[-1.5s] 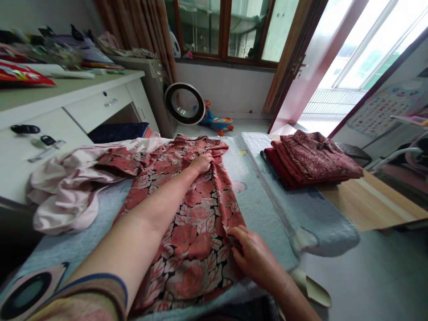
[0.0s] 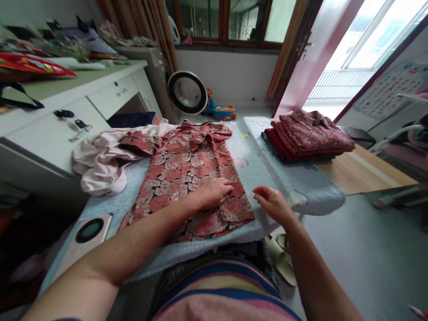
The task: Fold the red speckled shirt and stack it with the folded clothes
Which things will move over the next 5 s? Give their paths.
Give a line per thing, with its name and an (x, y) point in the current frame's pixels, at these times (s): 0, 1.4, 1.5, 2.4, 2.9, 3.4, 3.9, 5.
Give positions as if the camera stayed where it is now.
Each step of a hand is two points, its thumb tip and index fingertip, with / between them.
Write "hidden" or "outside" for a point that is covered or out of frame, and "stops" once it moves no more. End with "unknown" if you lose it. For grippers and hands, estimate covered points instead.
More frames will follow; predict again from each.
red floral shirt: (191, 174) (190, 183) (190, 183) (189, 183) (189, 181) (188, 182) (186, 180) (190, 181)
left hand: (229, 195)/(232, 195) (139, 225)/(133, 220) (141, 226)/(136, 219) (151, 226)/(159, 220) (198, 232)/(200, 236) (206, 235)/(203, 238) (211, 229)/(211, 232) (217, 153)/(218, 150)
right hand: (255, 196)/(252, 195) (252, 205)/(251, 207) (252, 205)/(251, 207) (252, 206)/(251, 208) (253, 206)/(251, 207) (252, 206)/(250, 208) (254, 211)/(249, 211) (227, 157)/(225, 155)

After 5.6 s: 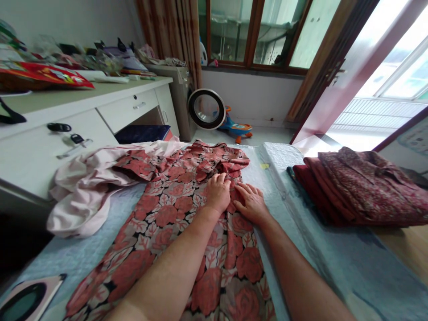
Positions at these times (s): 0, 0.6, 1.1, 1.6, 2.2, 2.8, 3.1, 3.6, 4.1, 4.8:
red floral shirt: (191, 214) (187, 214) (187, 212) (193, 209) (193, 203) (196, 203) (196, 202) (199, 200) (202, 195) (202, 196)
left hand: (228, 186)/(230, 184) (218, 184)/(221, 184) (218, 183)/(221, 183) (214, 174)/(220, 173) (216, 162)/(217, 162) (190, 162)/(190, 161) (194, 161)/(195, 157) (238, 151)/(236, 149) unknown
right hand: (235, 202)/(234, 187) (237, 196)/(235, 188) (235, 175)/(233, 177) (229, 176)/(224, 173) (241, 171)/(238, 168) (233, 169)/(234, 162) (232, 169)/(232, 165) stops

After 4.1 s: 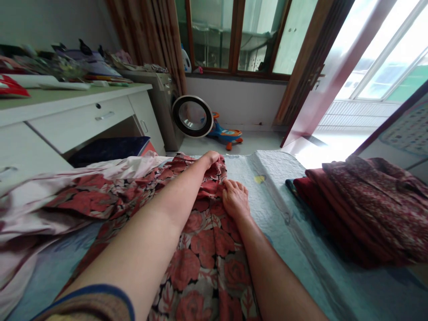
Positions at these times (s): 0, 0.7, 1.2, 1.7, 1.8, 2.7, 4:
red floral shirt: (185, 228) (186, 226) (186, 227) (185, 228) (186, 228) (185, 228) (173, 255)
right hand: (225, 190)/(222, 182) (224, 192)/(222, 184) (224, 191)/(223, 184) (223, 190)/(222, 185) (224, 190)/(223, 184) (223, 191)/(220, 185) (241, 188)/(235, 185)

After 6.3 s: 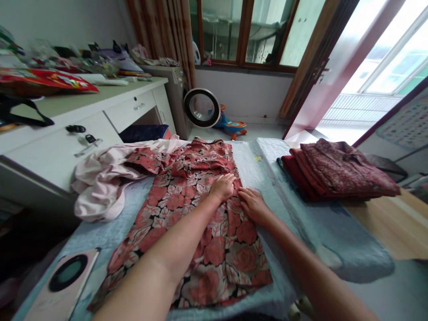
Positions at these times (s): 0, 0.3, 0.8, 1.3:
left hand: (233, 184)/(236, 179) (238, 194)/(242, 190) (245, 203)/(245, 197) (245, 205)/(245, 197)
right hand: (242, 202)/(236, 193) (247, 215)/(241, 207) (255, 242)/(254, 225) (257, 248)/(258, 247)

